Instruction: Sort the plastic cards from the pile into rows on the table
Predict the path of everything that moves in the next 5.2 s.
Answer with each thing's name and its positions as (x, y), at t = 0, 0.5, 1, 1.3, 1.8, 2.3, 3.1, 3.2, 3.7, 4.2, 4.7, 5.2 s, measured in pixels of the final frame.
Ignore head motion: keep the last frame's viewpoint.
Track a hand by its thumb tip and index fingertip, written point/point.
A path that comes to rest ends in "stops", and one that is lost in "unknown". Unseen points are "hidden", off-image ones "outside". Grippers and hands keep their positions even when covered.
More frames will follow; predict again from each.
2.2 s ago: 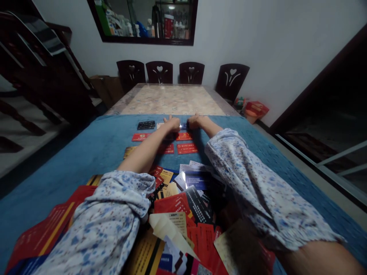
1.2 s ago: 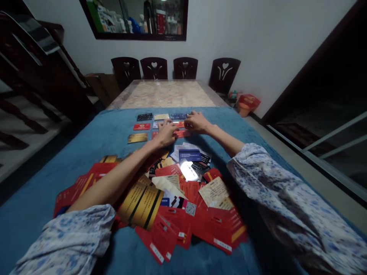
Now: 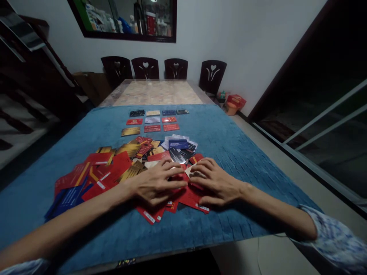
red card with round emblem: hidden (178, 187) (182, 164) (188, 154) (192, 147) (179, 146) (183, 148) (183, 149) (185, 148) (184, 146) (185, 143) (185, 142)
left hand: (173, 194)/(187, 188) (155, 227)/(174, 215) (175, 188)/(185, 186) (186, 167)/(189, 165) (190, 146)/(191, 147) (174, 149)/(176, 147) (181, 153)/(180, 154) (181, 153)/(180, 155) (182, 149)/(183, 153) (181, 148)/(177, 150) (173, 141)/(179, 140) (173, 141)/(180, 139)
right hand: (198, 204)/(187, 183) (191, 206)/(176, 204) (190, 191)/(182, 179) (193, 170)/(185, 160) (198, 147)/(191, 147) (184, 147)/(180, 144) (187, 151)/(183, 146) (188, 151)/(183, 147) (189, 151)/(184, 145) (190, 148)/(185, 145) (194, 141)/(189, 139) (193, 142)/(188, 138)

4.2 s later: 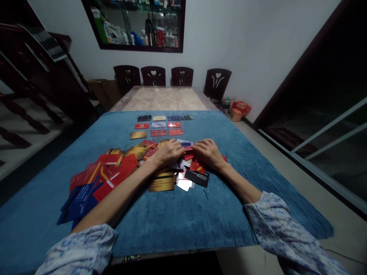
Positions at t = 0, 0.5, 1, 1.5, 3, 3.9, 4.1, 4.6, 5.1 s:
red card with round emblem: (189, 150) (190, 148) (189, 147) (189, 147) (180, 143) (150, 131) (144, 128) (137, 123) (138, 124)
left hand: (186, 152)/(182, 154) (178, 145)/(184, 144) (179, 145)/(184, 144) (176, 149)/(184, 144) (172, 149)/(180, 137) (149, 141)/(152, 131) (142, 137)/(147, 129) (137, 131)/(141, 125) (136, 131)/(140, 128)
right hand: (194, 152)/(189, 149) (198, 146)/(193, 144) (197, 147)/(192, 143) (197, 147)/(192, 144) (189, 148)/(188, 137) (163, 140)/(160, 128) (157, 137)/(154, 126) (150, 129)/(149, 123) (149, 130)/(148, 126)

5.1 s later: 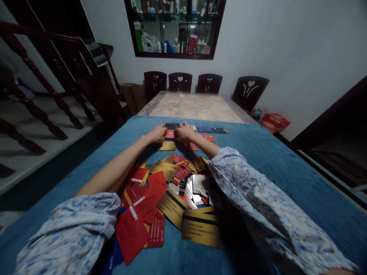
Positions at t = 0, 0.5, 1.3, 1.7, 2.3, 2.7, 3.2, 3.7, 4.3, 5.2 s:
left hand: (163, 139)/(167, 135) (162, 139)/(166, 137) (162, 139)/(164, 138) (160, 140)/(165, 135) (167, 150)/(176, 142) (182, 162)/(187, 156) (188, 169)/(193, 168) (193, 168)/(195, 168) (202, 164)/(197, 164) (205, 167)/(197, 162)
right hand: (177, 139)/(176, 133) (177, 138)/(176, 135) (177, 138)/(175, 135) (179, 137)/(176, 133) (184, 145)/(181, 143) (202, 154)/(197, 150) (203, 162)/(202, 159) (206, 164)/(200, 162) (205, 163)/(200, 159) (205, 163)/(199, 159)

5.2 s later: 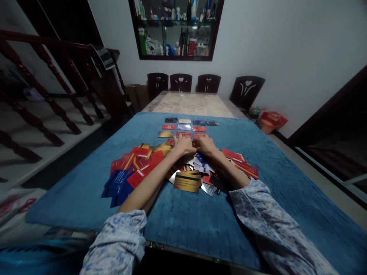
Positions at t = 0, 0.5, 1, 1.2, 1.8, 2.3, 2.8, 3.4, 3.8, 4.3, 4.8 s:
gold plastic card: (194, 144) (196, 143) (194, 144) (190, 146) (178, 148) (176, 147) (174, 147) (175, 147) (174, 148) (176, 146) (175, 142)
left hand: (195, 149)/(190, 146) (194, 148)/(194, 146) (189, 151)/(189, 151) (184, 151)/(186, 152) (166, 148)/(171, 147) (164, 149)/(171, 145) (164, 151)/(171, 143) (164, 151)/(169, 141) (164, 152)/(170, 143) (166, 151)/(172, 140) (172, 148)/(173, 138)
right hand: (196, 147)/(192, 145) (198, 146)/(193, 145) (196, 145)/(191, 144) (193, 144)/(189, 143) (187, 146)/(183, 145) (185, 146)/(179, 143) (184, 148)/(178, 142) (183, 148)/(177, 142) (183, 152)/(177, 143) (183, 149)/(179, 140) (179, 146)/(178, 138)

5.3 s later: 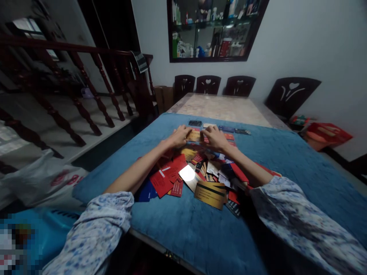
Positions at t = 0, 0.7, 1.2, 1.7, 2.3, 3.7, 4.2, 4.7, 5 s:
gold plastic card: (194, 135) (193, 127) (192, 129) (190, 132) (189, 135) stops
left hand: (185, 141)/(192, 132) (185, 132)/(191, 127) (184, 134)/(188, 130) (183, 137)/(187, 133) (182, 140)/(185, 137) (180, 141)/(185, 136) (187, 145)/(193, 140) (197, 155)/(203, 151) (214, 162)/(219, 157)
right hand: (201, 142)/(201, 137) (199, 133)/(199, 130) (197, 135)/(197, 132) (196, 139)/(196, 135) (195, 142)/(195, 138) (197, 141)/(195, 134) (208, 146)/(204, 142) (224, 155)/(220, 152) (243, 160)/(235, 157)

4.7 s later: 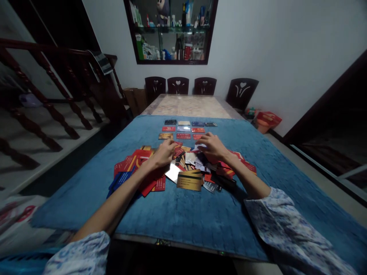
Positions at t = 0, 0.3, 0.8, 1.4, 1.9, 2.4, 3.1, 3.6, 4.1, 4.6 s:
red card with printed text: hidden hidden (214, 157) (211, 157) (211, 157) (210, 154) (211, 152) (210, 150) stops
left hand: (175, 152)/(181, 148) (190, 155)/(194, 150) (209, 160)/(211, 158) (208, 162)/(206, 160) (207, 160)/(206, 161) (204, 157)/(205, 157) (199, 151)/(203, 153) (198, 151)/(207, 144) (199, 153)/(207, 146) (197, 151)/(205, 143)
right hand: (198, 147)/(194, 145) (213, 149)/(207, 148) (219, 153)/(214, 151) (217, 158)/(212, 154) (215, 159)/(211, 155) (217, 156)/(213, 155) (220, 154)/(215, 150) (221, 153)/(215, 147) (218, 155)/(213, 146) (216, 154)/(211, 143)

